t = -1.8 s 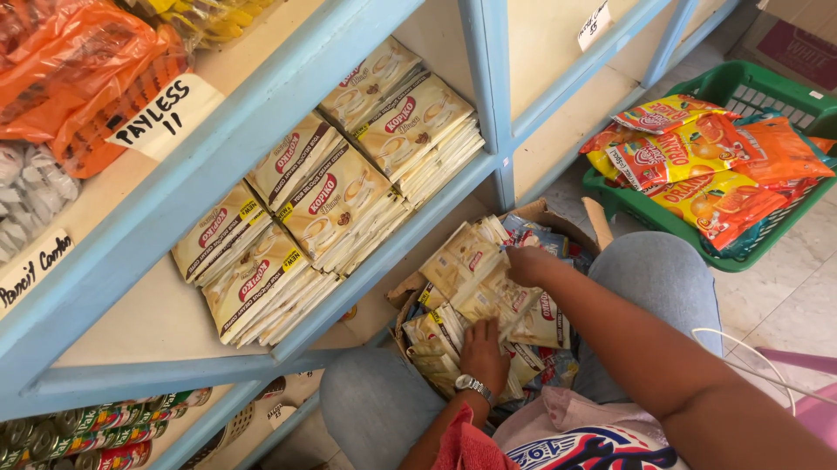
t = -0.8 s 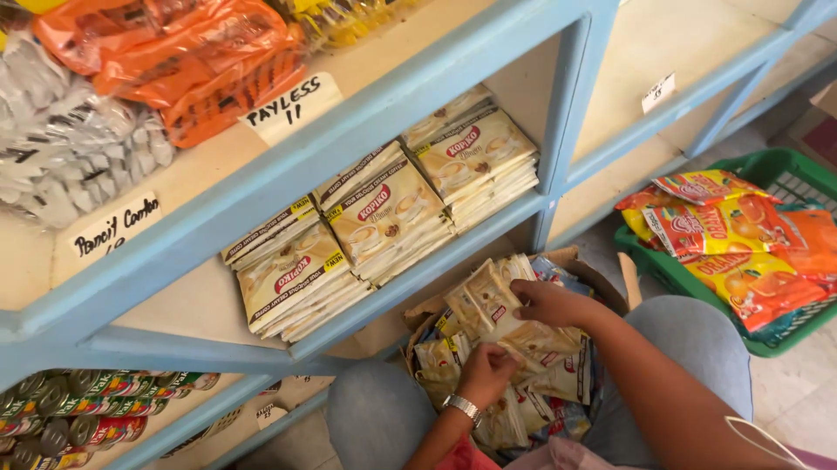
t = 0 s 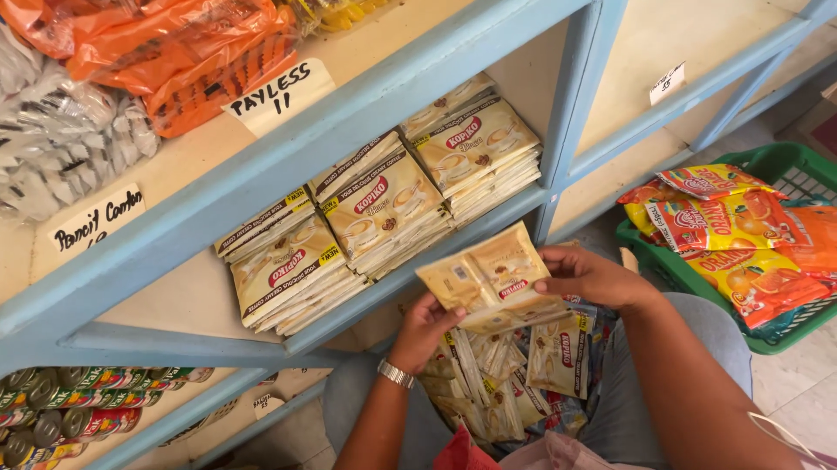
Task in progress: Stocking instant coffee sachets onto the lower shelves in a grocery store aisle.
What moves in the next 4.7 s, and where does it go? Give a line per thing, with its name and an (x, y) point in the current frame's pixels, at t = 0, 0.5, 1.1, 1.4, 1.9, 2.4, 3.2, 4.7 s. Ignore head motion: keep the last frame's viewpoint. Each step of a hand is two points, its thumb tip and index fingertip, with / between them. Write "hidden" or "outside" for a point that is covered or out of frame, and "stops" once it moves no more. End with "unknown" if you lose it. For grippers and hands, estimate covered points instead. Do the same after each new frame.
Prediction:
cream Kopiko Blanca sachet strip: (492, 279) (490, 272) (500, 272) (497, 284) (498, 292) (499, 287) (503, 280) (483, 258)
left hand: (459, 311)/(460, 293) (459, 303)/(463, 289) (470, 307)/(476, 293) (451, 293)/(455, 281) (433, 278)/(437, 271) (431, 278)/(436, 272) (492, 320)/(493, 304) (482, 305)/(482, 293)
right hand: (535, 290)/(514, 275) (523, 270)/(514, 256) (516, 263)/(513, 243) (511, 269)/(507, 253) (510, 257)/(503, 255) (513, 251)/(507, 253) (523, 240)/(513, 244) (517, 256)/(509, 244)

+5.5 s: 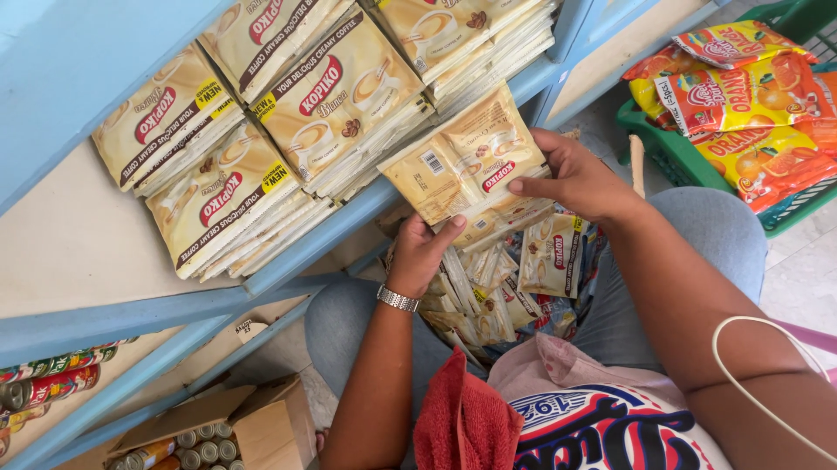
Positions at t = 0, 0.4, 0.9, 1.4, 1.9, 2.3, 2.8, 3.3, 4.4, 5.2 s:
cream Kopiko Blanca sachet strip: (467, 166) (480, 151) (498, 218) (499, 208) (440, 187) (441, 187) (461, 200) (471, 199) (482, 209) (494, 178)
left hand: (459, 220)/(459, 202) (473, 230)/(474, 211) (429, 205)/(458, 198) (446, 212)/(459, 195) (383, 198)/(410, 175) (382, 194)/(408, 176) (405, 197)/(424, 182) (418, 201)/(427, 181) (433, 202)/(435, 180) (429, 208)/(464, 203)
right hand: (512, 190)/(494, 149) (521, 170)/(510, 125) (537, 177)/(528, 158) (529, 171)/(517, 123) (515, 206)/(493, 198) (518, 208)/(506, 200) (517, 200)/(507, 190) (524, 188)/(510, 176) (530, 205)/(504, 141) (532, 160)/(541, 151)

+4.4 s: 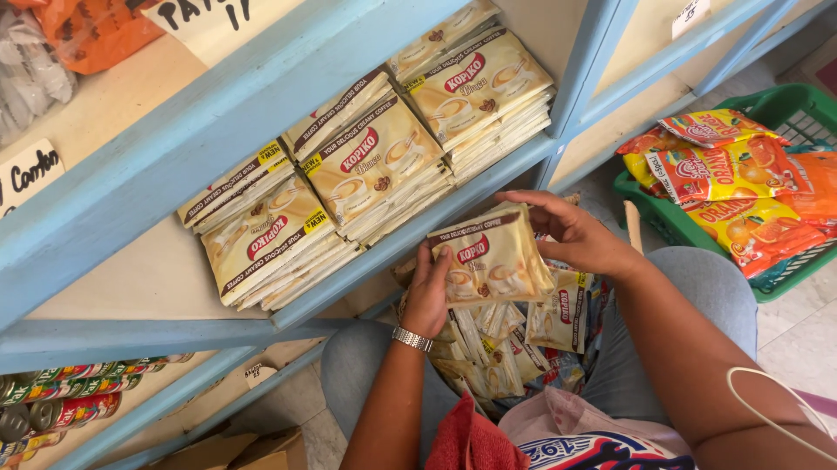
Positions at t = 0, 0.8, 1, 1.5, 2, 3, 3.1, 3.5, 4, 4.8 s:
cream Kopiko Blanca sachet strip: (489, 256) (499, 229) (500, 238) (471, 258) (484, 204) (452, 124) (450, 116) (462, 100) (458, 91) (467, 76)
left hand: (444, 249)/(446, 230) (440, 254)/(472, 252) (474, 276)/(478, 258) (422, 281)/(440, 281) (455, 277)/(448, 254) (408, 150)/(411, 155) (412, 139)/(405, 135) (434, 123)/(411, 84) (467, 141)/(469, 99) (461, 264)/(466, 252)
right hand: (532, 253)/(507, 196) (533, 213)/(541, 205) (535, 202)/(540, 201) (513, 287)/(500, 228) (503, 231)/(499, 206) (532, 159)/(519, 119) (538, 151)/(525, 112) (539, 149)/(533, 109) (528, 148)/(521, 108) (499, 228)/(491, 219)

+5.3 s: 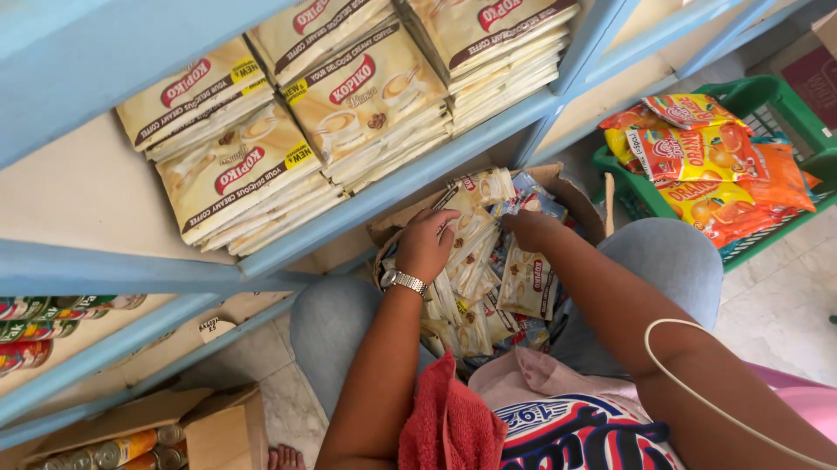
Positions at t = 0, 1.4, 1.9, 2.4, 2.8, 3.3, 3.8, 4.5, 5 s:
cream Kopiko Blanca sachet strip: (528, 277) (457, 199) (466, 192) (468, 195) (468, 204) (472, 211) (473, 201) (514, 208) (486, 188)
left hand: (451, 228)/(456, 214) (437, 210)/(434, 190) (449, 216)/(424, 187) (459, 231)/(417, 182) (458, 227)/(454, 193) (448, 210)/(445, 203) (432, 196)/(436, 193) (480, 244)/(484, 222) (450, 247)/(435, 194)
right hand: (522, 240)/(507, 229) (503, 225)/(495, 168) (511, 217)/(490, 183) (513, 222)/(495, 191) (509, 214)/(498, 195) (502, 200)/(503, 193) (504, 198)/(504, 174) (555, 173)/(550, 156) (542, 192)/(549, 161)

